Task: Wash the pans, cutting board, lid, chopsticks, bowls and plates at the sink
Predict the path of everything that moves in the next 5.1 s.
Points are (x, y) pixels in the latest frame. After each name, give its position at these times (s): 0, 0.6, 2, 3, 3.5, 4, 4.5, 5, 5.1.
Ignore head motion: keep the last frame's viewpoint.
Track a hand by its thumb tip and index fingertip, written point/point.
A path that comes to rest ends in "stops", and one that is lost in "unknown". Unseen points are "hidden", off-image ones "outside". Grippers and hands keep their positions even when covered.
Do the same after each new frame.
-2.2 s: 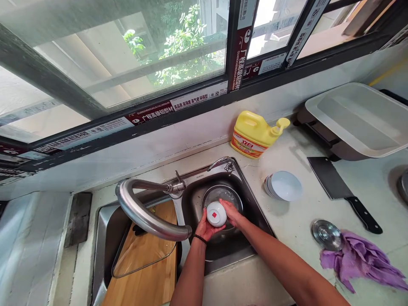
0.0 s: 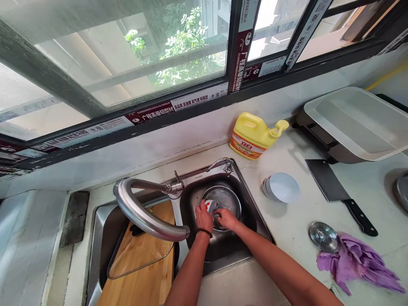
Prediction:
small white bowl with red pattern: (209, 208) (216, 209) (290, 186) stops
white bowl with dark rim: hidden hidden outside outside outside (211, 225) (212, 214) stops
grey scouring cloth: (215, 209) (227, 206) (221, 215) (221, 215) hidden hidden hidden (218, 210) (218, 211)
left hand: (206, 212)/(204, 201) (210, 219)/(211, 202) (212, 230)/(205, 221) (235, 226)/(227, 217) (267, 243)/(261, 230) (206, 228)/(198, 217) (213, 214)/(202, 207) (211, 205)/(211, 208) (211, 204)/(211, 207)
right hand: (219, 219)/(213, 214) (225, 213)/(223, 199) (296, 187)/(298, 186) outside outside/(367, 288) (232, 219)/(229, 212) (225, 207)/(222, 203) (219, 217)/(215, 213) (217, 219)/(214, 217)

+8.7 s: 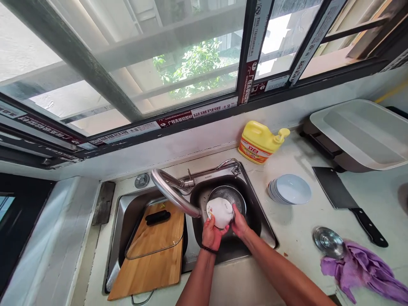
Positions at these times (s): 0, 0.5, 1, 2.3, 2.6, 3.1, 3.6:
white bowl with dark rim: (219, 212) (217, 215) (222, 203) (336, 232) (329, 212) stops
left hand: (214, 214)/(217, 213) (230, 226)/(228, 228) (221, 232)/(222, 217) (220, 237)/(216, 224) (220, 237)/(216, 226) (222, 232)/(217, 224) (228, 219)/(218, 214)
right hand: (231, 204)/(221, 209) (223, 210)/(229, 203) (228, 205)/(227, 197) (351, 244)/(341, 231) (341, 224)/(333, 214) (376, 242)/(363, 242) outside

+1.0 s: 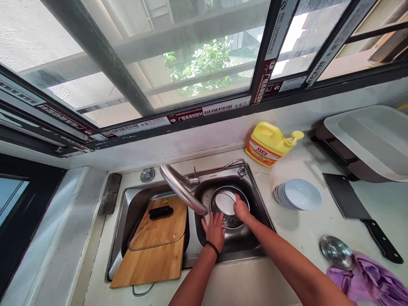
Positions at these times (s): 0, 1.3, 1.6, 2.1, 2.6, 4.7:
white bowl with dark rim: (226, 203) (346, 243) (340, 221) stops
white bowl with dark rim: hidden outside outside outside outside (224, 210)
left hand: (223, 232)/(225, 217) (222, 237)/(218, 224) (222, 237)/(218, 225) (225, 232)/(220, 224) (232, 219)/(222, 214) (219, 201)/(216, 203)
right hand: (232, 206)/(231, 197) (362, 257)/(352, 243) (353, 235)/(344, 224) (391, 257)/(376, 257) outside (221, 215)/(218, 213)

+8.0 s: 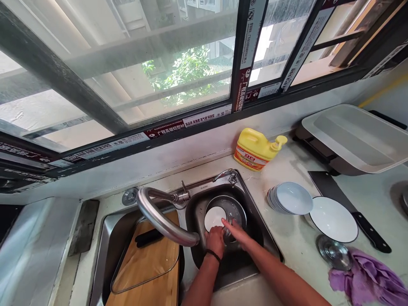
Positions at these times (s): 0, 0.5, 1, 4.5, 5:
white bowl with dark rim: (215, 219) (221, 210) (215, 216) hidden hidden
left hand: (222, 231)/(225, 232) (216, 241)/(215, 229) (214, 241)/(219, 238) unknown
right hand: (221, 221)/(223, 221) (231, 215)/(225, 200) (229, 224)/(216, 209) unknown

